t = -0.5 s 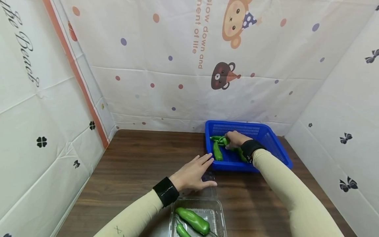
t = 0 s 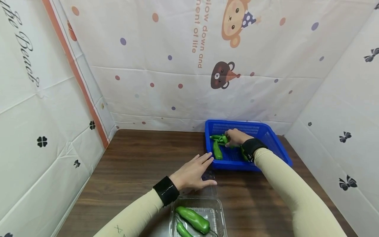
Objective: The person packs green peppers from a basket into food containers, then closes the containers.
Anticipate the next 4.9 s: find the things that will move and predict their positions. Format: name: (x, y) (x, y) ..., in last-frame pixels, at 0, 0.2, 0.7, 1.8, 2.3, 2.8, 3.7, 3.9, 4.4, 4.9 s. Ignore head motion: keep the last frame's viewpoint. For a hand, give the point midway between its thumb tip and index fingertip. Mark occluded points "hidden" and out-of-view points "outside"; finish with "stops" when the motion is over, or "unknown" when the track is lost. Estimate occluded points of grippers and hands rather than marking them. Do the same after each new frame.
medium green pepper: (226, 140) (226, 140) (227, 140) (227, 140) (229, 138) (230, 138) (230, 147) (230, 151) (228, 162) (221, 177)
right hand: (227, 143) (227, 143) (228, 143) (228, 143) (230, 144) (229, 140) (229, 150) (228, 154) (225, 166) (218, 180)

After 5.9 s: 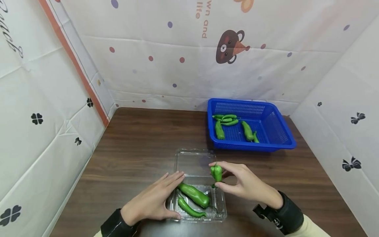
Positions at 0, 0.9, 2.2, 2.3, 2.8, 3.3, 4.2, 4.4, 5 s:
medium green pepper: (217, 173) (208, 177) (195, 186) (195, 186) (194, 185) (193, 184) (195, 185) (196, 185) (198, 192)
right hand: (214, 176) (205, 180) (194, 189) (194, 189) (195, 188) (196, 188) (198, 188) (199, 188) (208, 175)

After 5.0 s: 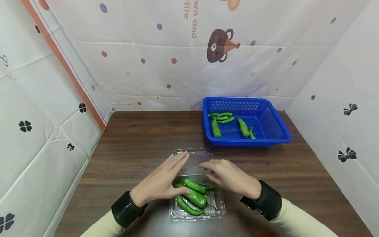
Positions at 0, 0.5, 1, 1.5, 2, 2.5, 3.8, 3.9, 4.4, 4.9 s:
left hand: (190, 175) (203, 153) (211, 146) (213, 143) (213, 145) (214, 148) (213, 150) unknown
right hand: (203, 173) (214, 142) (225, 124) (227, 117) (230, 118) (232, 119) (231, 123) stops

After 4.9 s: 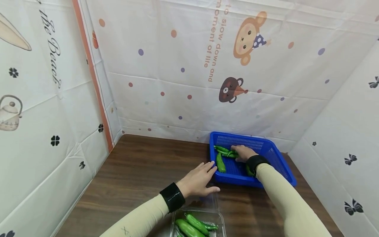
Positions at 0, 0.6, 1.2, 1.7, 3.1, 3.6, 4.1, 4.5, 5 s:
pair of curved green peppers: (232, 154) (231, 152) (232, 150) (235, 149) (232, 163) (225, 176) (221, 187) (218, 194) (215, 198)
left hand: (220, 180) (219, 180) (219, 179) (218, 179) (210, 189) (202, 197) (196, 207) (191, 214) (189, 219)
right hand: (235, 156) (233, 155) (234, 152) (235, 151) (232, 165) (225, 177) (221, 190) (218, 197) (216, 202)

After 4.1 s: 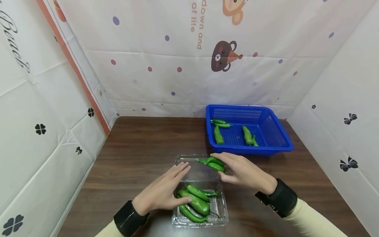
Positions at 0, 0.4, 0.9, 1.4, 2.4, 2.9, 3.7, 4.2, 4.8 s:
pair of curved green peppers: (214, 164) (211, 171) (208, 176) (205, 180) (201, 189) (200, 189) (198, 189) stops
left hand: (192, 184) (187, 191) (186, 196) (185, 198) stops
right hand: (217, 166) (214, 173) (211, 178) (208, 182) (203, 190) (202, 190) (202, 193) stops

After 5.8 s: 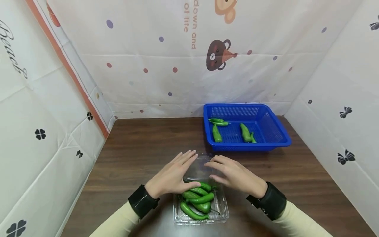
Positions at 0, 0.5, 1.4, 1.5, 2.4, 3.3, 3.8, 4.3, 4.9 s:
left hand: (199, 170) (205, 163) (210, 150) (211, 149) (212, 137) stops
right hand: (209, 174) (214, 159) (220, 129) (220, 125) (222, 120) (220, 122) (219, 123) (220, 126) (226, 128)

